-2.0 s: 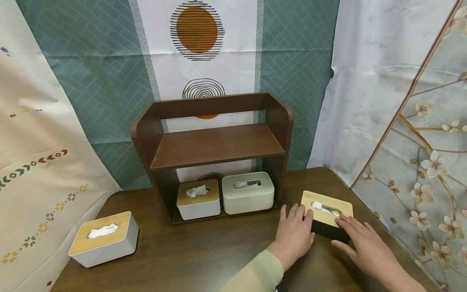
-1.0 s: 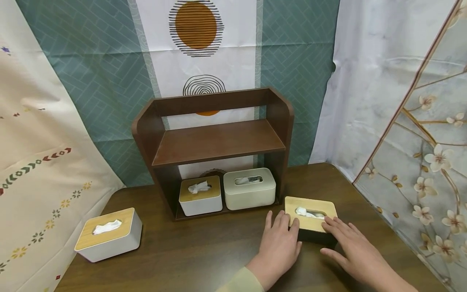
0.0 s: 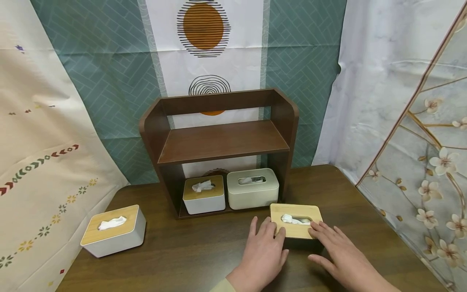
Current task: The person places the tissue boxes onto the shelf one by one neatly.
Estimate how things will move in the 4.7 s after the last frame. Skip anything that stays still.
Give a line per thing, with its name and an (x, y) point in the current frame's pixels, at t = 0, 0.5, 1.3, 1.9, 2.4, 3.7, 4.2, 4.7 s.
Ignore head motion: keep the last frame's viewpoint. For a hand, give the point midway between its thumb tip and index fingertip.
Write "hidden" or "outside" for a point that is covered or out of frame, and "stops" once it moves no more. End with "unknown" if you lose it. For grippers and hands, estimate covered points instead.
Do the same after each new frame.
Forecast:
black tissue box with wooden lid: (296, 225) (297, 225) (296, 225) (296, 224) (295, 218) (276, 185) (264, 163) (254, 146)
left hand: (284, 241) (278, 225) (278, 228) (278, 227) (276, 222) (255, 192) (242, 169) (234, 149)
right hand: (307, 244) (312, 227) (312, 231) (313, 230) (313, 225) (297, 188) (286, 164) (274, 144)

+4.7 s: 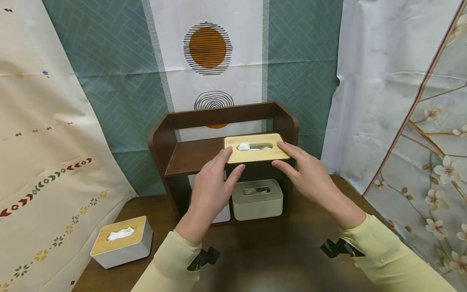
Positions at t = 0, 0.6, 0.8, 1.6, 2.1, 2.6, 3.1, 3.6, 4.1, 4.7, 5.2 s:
black tissue box with wooden lid: (255, 155) (252, 144) stops
left hand: (236, 158) (233, 145) (233, 144) (234, 143) (234, 144) (233, 143) (226, 155) (224, 154) (229, 154) (210, 167) (185, 190)
right hand: (275, 153) (268, 140) (267, 139) (264, 139) (265, 139) (264, 139) (259, 155) (254, 159) unknown

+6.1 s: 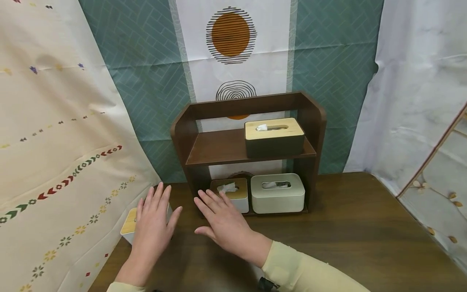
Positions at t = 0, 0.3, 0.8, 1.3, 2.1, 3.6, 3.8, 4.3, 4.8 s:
light gray tissue box with wooden lid: (144, 223) (144, 223) (144, 223) (144, 223) (150, 223) (153, 225) (155, 226) (162, 228) (168, 230)
left hand: (173, 198) (162, 204) (145, 211) (136, 216) (132, 220) (136, 224) (138, 225) (145, 229) (153, 232)

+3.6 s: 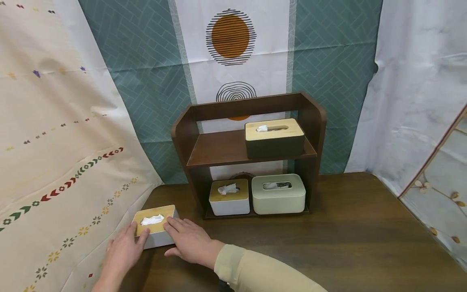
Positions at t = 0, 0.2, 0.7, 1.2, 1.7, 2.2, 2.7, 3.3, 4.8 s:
light gray tissue box with wooden lid: (155, 226) (157, 227) (163, 229) (169, 232) (178, 234) (186, 236) (191, 235) (192, 236) (202, 215)
left hand: (138, 225) (140, 226) (147, 230) (155, 233) (164, 236) (173, 239) (178, 241) (179, 241) (186, 220)
right hand: (162, 240) (164, 241) (170, 245) (178, 247) (189, 249) (199, 250) (202, 245) (201, 245) (217, 221)

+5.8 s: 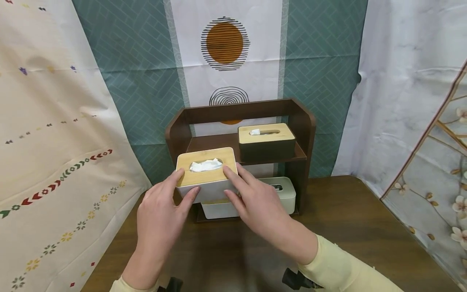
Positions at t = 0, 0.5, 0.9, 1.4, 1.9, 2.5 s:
light gray tissue box with wooden lid: (207, 174) (207, 159) (208, 153) (209, 148) stops
left hand: (187, 182) (188, 162) (189, 153) (191, 147) (192, 146) (197, 153)
right hand: (221, 182) (221, 161) (221, 154) stops

